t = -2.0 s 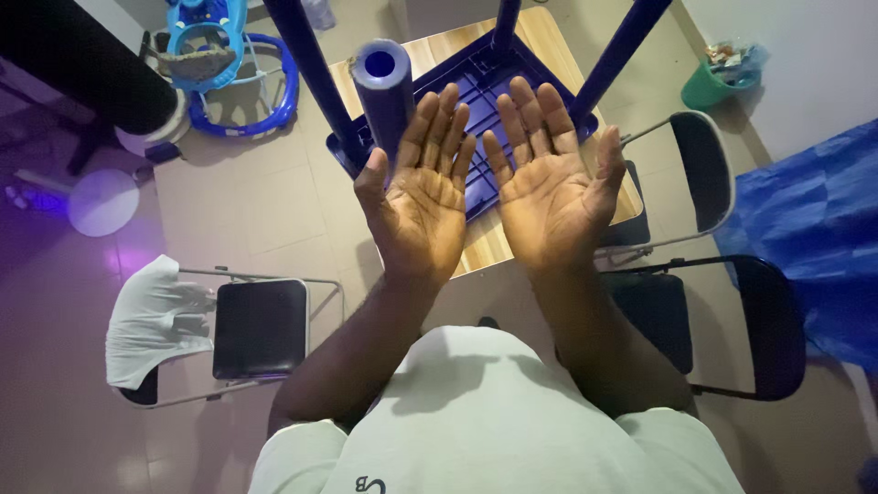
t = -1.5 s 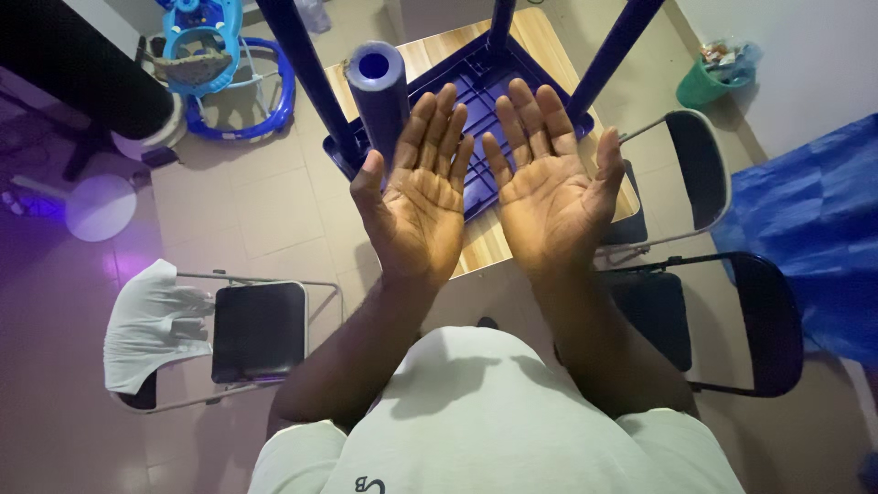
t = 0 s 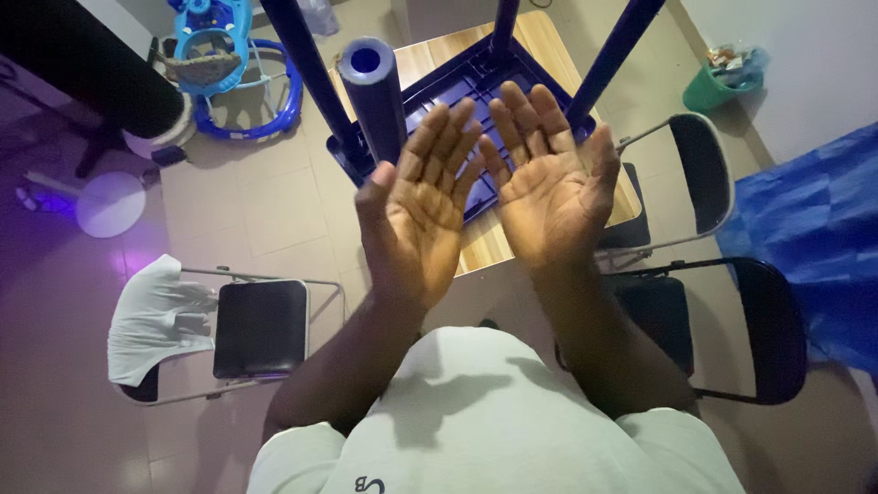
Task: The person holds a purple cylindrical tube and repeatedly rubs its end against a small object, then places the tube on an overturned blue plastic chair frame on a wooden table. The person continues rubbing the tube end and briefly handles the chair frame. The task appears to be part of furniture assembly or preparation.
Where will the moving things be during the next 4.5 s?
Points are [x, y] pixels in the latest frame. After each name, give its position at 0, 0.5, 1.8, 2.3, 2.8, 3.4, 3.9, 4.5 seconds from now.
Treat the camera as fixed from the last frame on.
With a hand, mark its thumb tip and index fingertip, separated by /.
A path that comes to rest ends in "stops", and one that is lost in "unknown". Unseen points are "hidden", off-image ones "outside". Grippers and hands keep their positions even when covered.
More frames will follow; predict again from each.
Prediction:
blue-purple tubular table leg: [376, 104] [376, 104] [339, 110] [360, 84] [386, 69] [382, 67] [383, 74] [389, 70]
left hand: [383, 169]/[443, 109] [340, 172]/[288, 123] [395, 170]/[404, 122] [424, 147]/[412, 94] [436, 129]/[411, 83] [431, 130]/[403, 83] [435, 139]/[414, 91] [432, 129]/[402, 86]
right hand: [612, 139]/[540, 90] [412, 138]/[413, 73] [330, 130]/[357, 63] [349, 110]/[375, 40] [371, 104]/[396, 41] [377, 117]/[382, 33] stops

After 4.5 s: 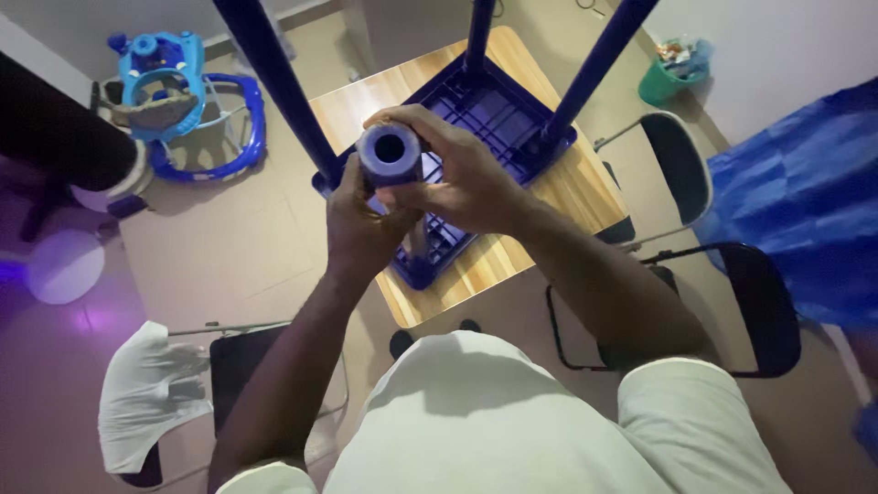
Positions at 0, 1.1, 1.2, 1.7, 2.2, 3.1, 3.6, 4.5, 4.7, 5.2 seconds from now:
blue-purple tubular table leg: [395, 172] [394, 173] [394, 168] [392, 167] [390, 163] [393, 165] [391, 175] [407, 160] [415, 168] [413, 176]
left hand: [429, 194]/[391, 157] [421, 197]/[396, 155] [423, 201]/[400, 157] [419, 196]/[395, 158] [419, 195]/[397, 153] [419, 203]/[402, 158] [429, 210]/[402, 166] [434, 209]/[423, 178] [440, 221]/[427, 185] [442, 219]/[431, 188]
right hand: [381, 205]/[375, 123] [363, 198]/[383, 126] [370, 202]/[376, 125] [372, 198]/[367, 130] [367, 198]/[369, 123] [362, 187]/[358, 124] [367, 203]/[361, 135] [368, 175]/[368, 117] [375, 187]/[373, 145] [379, 214]/[369, 165]

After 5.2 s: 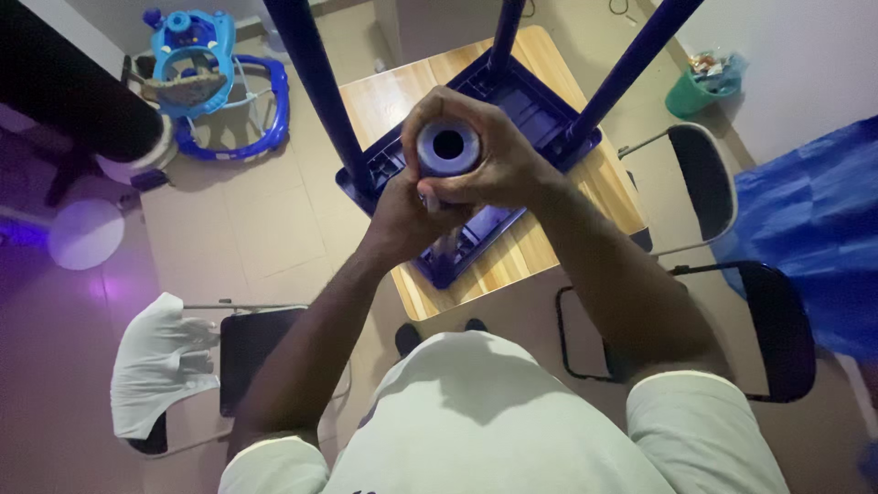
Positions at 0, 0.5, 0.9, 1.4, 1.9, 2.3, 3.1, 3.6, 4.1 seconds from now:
right hand: [414, 200]/[409, 150] [409, 171]/[413, 107] [418, 170]/[415, 107] [410, 159]/[425, 108] [410, 153]/[428, 115] [413, 168]/[423, 118] [436, 186]/[425, 137] [430, 185]/[428, 125] [414, 165]/[425, 116]

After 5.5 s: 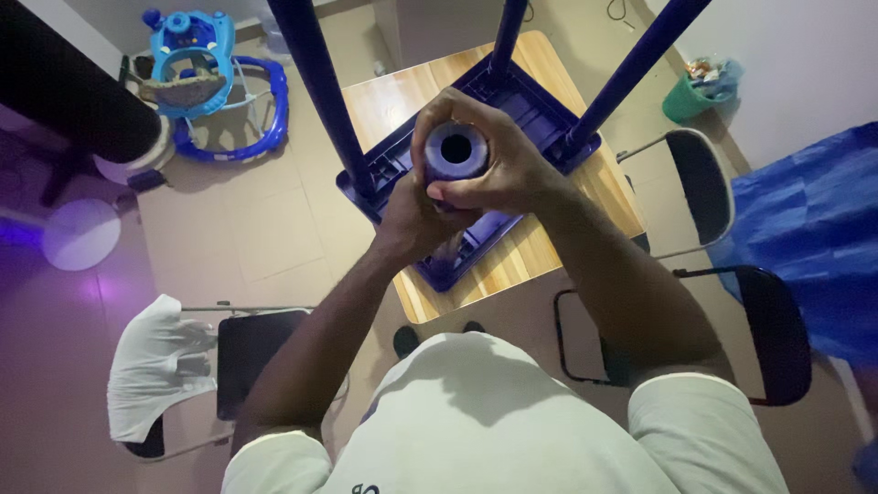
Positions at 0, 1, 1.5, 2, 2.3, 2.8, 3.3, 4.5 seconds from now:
right hand: [418, 207]/[411, 155] [411, 169]/[432, 122] [414, 173]/[428, 128] [416, 185]/[424, 139] [420, 168]/[433, 122] [418, 182]/[428, 141] [420, 188]/[423, 143] [412, 176]/[424, 129]

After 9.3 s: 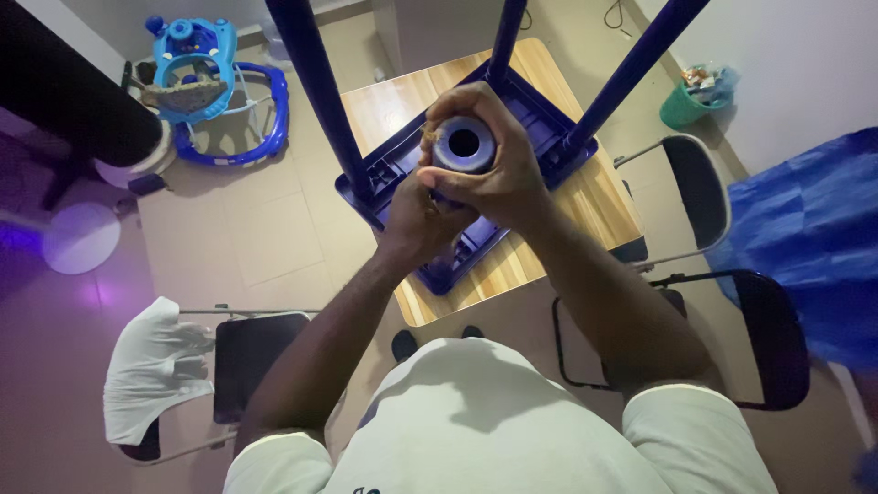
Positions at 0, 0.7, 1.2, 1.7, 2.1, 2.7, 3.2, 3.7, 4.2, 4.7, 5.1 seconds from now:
right hand: [426, 178]/[443, 125] [432, 190]/[436, 143] [431, 175]/[436, 128] [425, 170]/[443, 123] [425, 179]/[436, 123] [419, 174]/[433, 130] [427, 184]/[431, 140] [424, 184]/[430, 138] [423, 172]/[436, 126] [423, 159]/[439, 117] [423, 160]/[441, 116]

